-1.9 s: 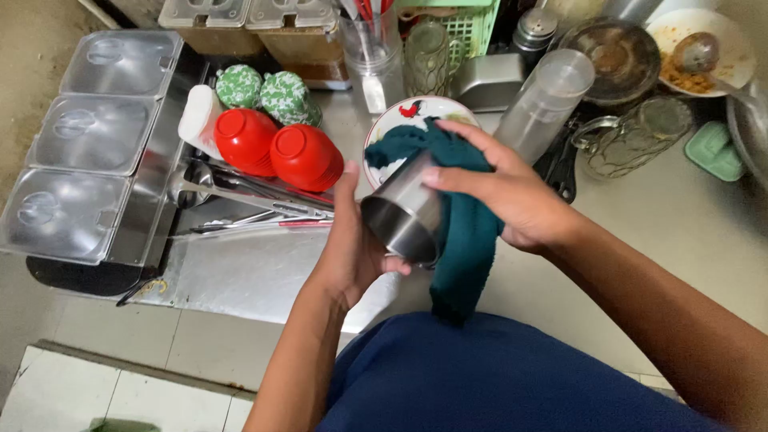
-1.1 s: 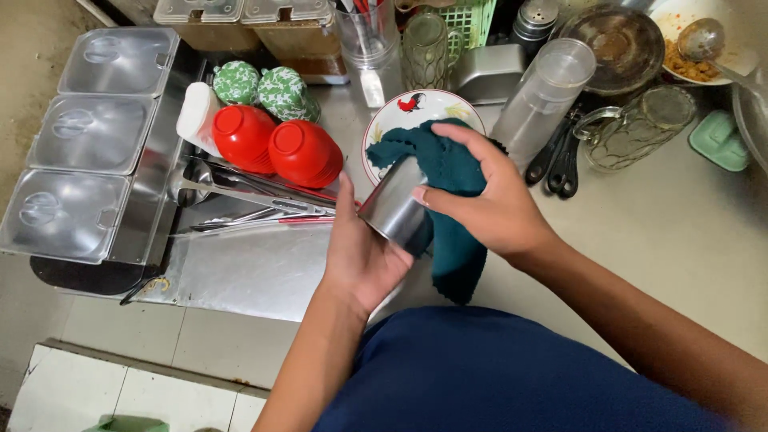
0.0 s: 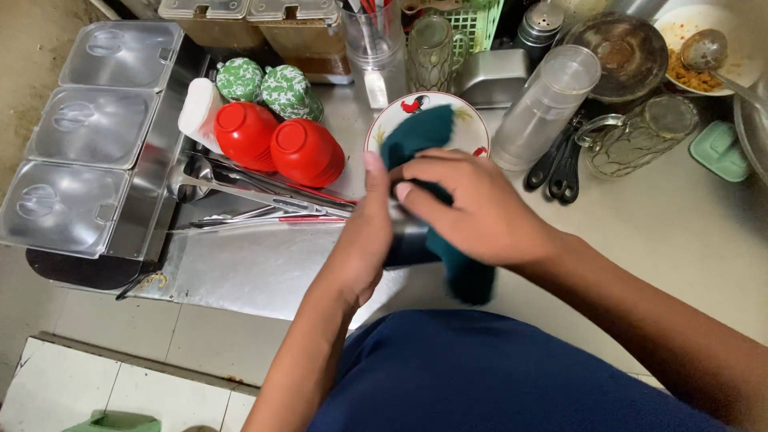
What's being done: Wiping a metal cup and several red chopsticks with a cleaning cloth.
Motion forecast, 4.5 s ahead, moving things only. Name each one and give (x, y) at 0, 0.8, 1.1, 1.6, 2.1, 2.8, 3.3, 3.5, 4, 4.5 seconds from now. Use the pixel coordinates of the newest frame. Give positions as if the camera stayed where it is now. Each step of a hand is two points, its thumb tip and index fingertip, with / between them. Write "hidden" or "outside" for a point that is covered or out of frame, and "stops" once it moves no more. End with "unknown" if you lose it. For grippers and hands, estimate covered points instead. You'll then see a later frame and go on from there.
stainless steel cup: (408, 234) (373, 178) (382, 178) (384, 186) (363, 196) (344, 134) (318, 63) (339, 81) (346, 95) (327, 82)
dark teal cloth: (442, 198) (434, 165) (426, 231) (430, 241) (432, 218) (424, 189) (452, 206) (449, 209) (441, 216) (442, 233)
left hand: (369, 159)/(423, 167) (332, 174)/(357, 157) (331, 168)/(369, 147) (335, 178)/(383, 178) (389, 245)/(352, 145) (364, 165)/(328, 88) (321, 99)/(301, 15) (335, 114)/(321, 42) (330, 122)/(329, 56) (326, 113)/(317, 94)
right hand: (405, 194)/(399, 180) (414, 203)/(418, 136) (425, 189)/(424, 165) (427, 201)/(427, 204) (414, 210)/(414, 188) (442, 160)/(441, 141) (465, 183)/(470, 161) (460, 186)/(462, 164) (433, 208)/(435, 188) (441, 239)/(432, 211)

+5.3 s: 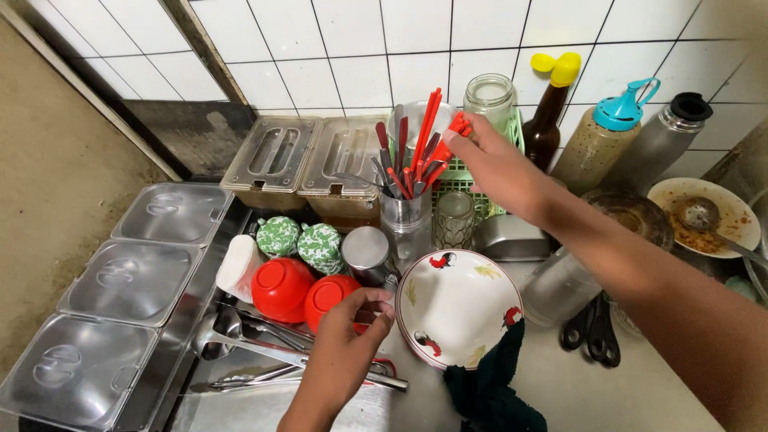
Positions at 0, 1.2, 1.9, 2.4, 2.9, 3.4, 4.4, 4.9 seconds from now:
dark teal cloth: (492, 386) (492, 386) (492, 386) (492, 386) (492, 386) (492, 386) (491, 428) (497, 424)
bunch of red chopsticks: (443, 151) (439, 131) (455, 117) (475, 140) (546, 247) (586, 363) (655, 431) outside
left hand: (389, 313)/(390, 299) (394, 322)/(398, 309) (423, 127)/(460, 122) (442, 138)/(477, 131) (517, 213)/(541, 221) (615, 392)/(631, 398) outside outside
right hand: (448, 130)/(458, 106) (440, 102)/(454, 101) (459, 99)/(473, 92) (482, 140)/(480, 132) (564, 321)/(584, 292) outside/(608, 391) outside outside

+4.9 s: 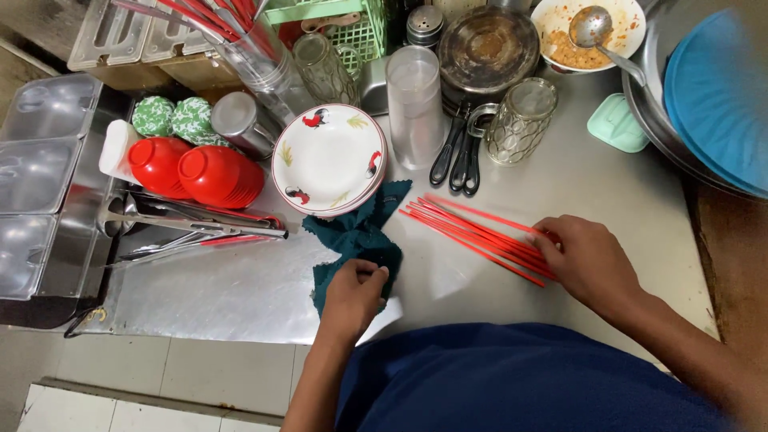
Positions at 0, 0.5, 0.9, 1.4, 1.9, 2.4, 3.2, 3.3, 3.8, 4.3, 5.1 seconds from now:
dark teal cloth: (358, 246) (352, 259) (343, 237) (382, 212) (390, 193) (395, 232) (438, 266) (436, 274) (458, 219) (426, 252) (432, 252)
red chopstick: (486, 216) (438, 169) (343, 222) (381, 208) (394, 212) (379, 210) (395, 204) (387, 206) (361, 230) (357, 202) (356, 196)
left hand: (386, 273)/(371, 270) (346, 266)/(332, 246) (258, 213)/(310, 191) (306, 167)/(362, 160) (311, 165)/(355, 161) (350, 192)/(358, 180) (385, 207)/(396, 202) (368, 199)/(379, 198) (326, 209)/(326, 207) (329, 182)/(339, 195) (356, 184)/(362, 200)
right hand: (537, 239)/(536, 238) (500, 213)/(484, 228) (410, 250)/(407, 271) (411, 228)/(416, 254) (417, 227)/(421, 259) (425, 228)/(443, 227) (442, 266)/(419, 228) (439, 280)/(425, 239) (457, 237)/(438, 182) (400, 247)/(404, 236) (403, 244)/(410, 242)

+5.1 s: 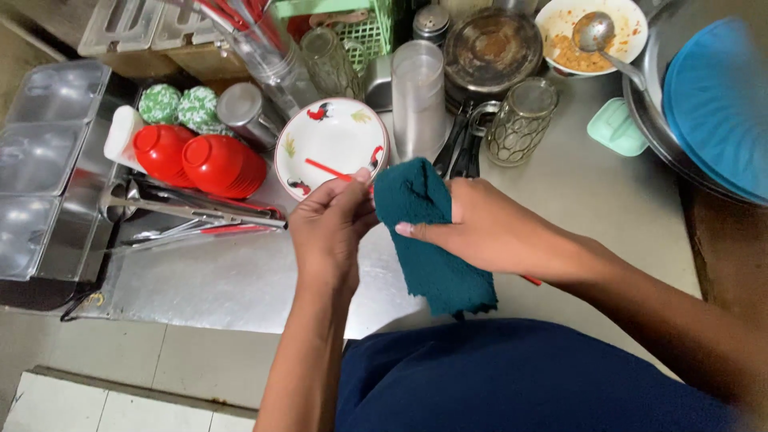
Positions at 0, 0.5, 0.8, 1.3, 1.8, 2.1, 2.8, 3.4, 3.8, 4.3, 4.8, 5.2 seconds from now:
dark teal cloth: (432, 240) (440, 236) (475, 250) (433, 257) (456, 266) (483, 260) (501, 262) (510, 248) (513, 228) (512, 223) (512, 229) (517, 230)
red chopstick: (360, 182) (367, 172) (275, 175) (318, 198) (367, 224) (398, 241) (369, 234) (133, 156) outside outside outside outside
left hand: (361, 172)/(366, 188) (388, 185)/(402, 190) (280, 178)/(292, 187) (405, 270)/(398, 266) (403, 251)/(409, 252) (363, 226)/(355, 248) (277, 213)/(278, 231) (17, 131)/(34, 127) outside outside outside outside
right hand: (404, 231)/(411, 230) (411, 225)/(415, 227) (446, 258)/(459, 259) (457, 274)/(423, 231) (460, 276)/(439, 241) (482, 267)/(447, 229) (485, 281)/(460, 237) (486, 255)/(489, 234) (511, 245)/(514, 225) (541, 231)/(541, 208) (526, 238)/(526, 206) (504, 254)/(506, 218)

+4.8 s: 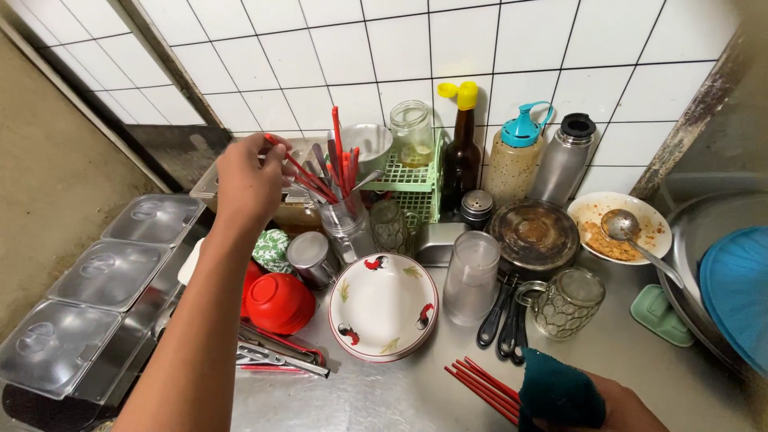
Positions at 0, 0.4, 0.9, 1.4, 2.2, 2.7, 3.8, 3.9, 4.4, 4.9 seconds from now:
dark teal cloth: (557, 394) (562, 395) (568, 412) outside outside outside outside outside outside outside
red chopstick: (302, 172) (306, 164) (319, 184) stops
red chopstick: hidden hidden hidden hidden (511, 417) (518, 421) (499, 431) outside outside outside
left hand: (282, 147)/(288, 150) (287, 137)/(291, 141) (294, 189)/(274, 155) (460, 388)/(469, 376) (474, 415)/(482, 400) (489, 411)/(491, 410) outside outside outside outside
right hand: (573, 406)/(568, 370) (552, 421)/(549, 379) outside/(550, 387) outside/(560, 420) outside/(566, 417) outside/(566, 407) outside outside/(525, 429) outside/(531, 423) outside/(534, 427)

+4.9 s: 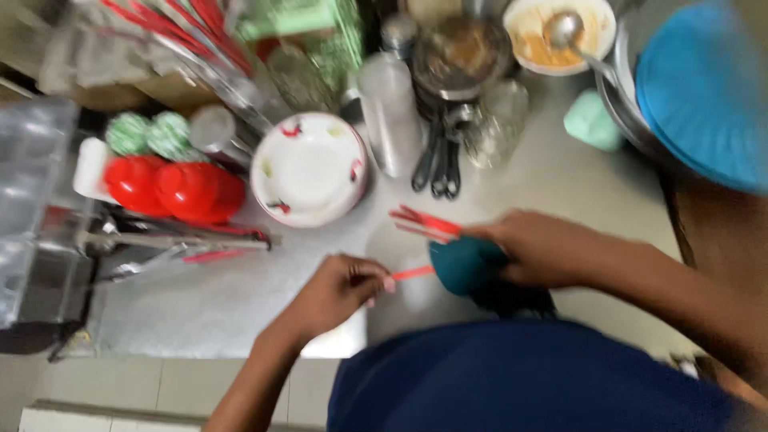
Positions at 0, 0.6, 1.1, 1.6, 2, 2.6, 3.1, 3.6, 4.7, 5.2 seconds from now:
dark teal cloth: (478, 271) (440, 277) (460, 249) (439, 233) (461, 267) (430, 250) (442, 259) (451, 257) (444, 246) (445, 262)
red chopstick: (414, 272) (392, 268) (403, 233) (383, 183) (351, 210) (294, 279) (308, 288) hidden hidden hidden
left hand: (392, 291)/(395, 295) (404, 282)/(405, 282) (401, 247)/(407, 244) (398, 219)/(410, 217) (306, 185)/(316, 187) (411, 264)/(412, 252) (416, 277)/(416, 269) (412, 262)/(400, 270) (416, 248)/(401, 257) (414, 264)/(404, 268)
right hand: (492, 281)/(455, 256) (453, 289)/(420, 258) (455, 261)/(438, 234) (426, 231)/(415, 219) (449, 266)/(433, 252) (447, 269)/(419, 233) (455, 285)/(451, 257) (464, 283)/(455, 253) (460, 275)/(459, 242) (456, 286)/(456, 260)

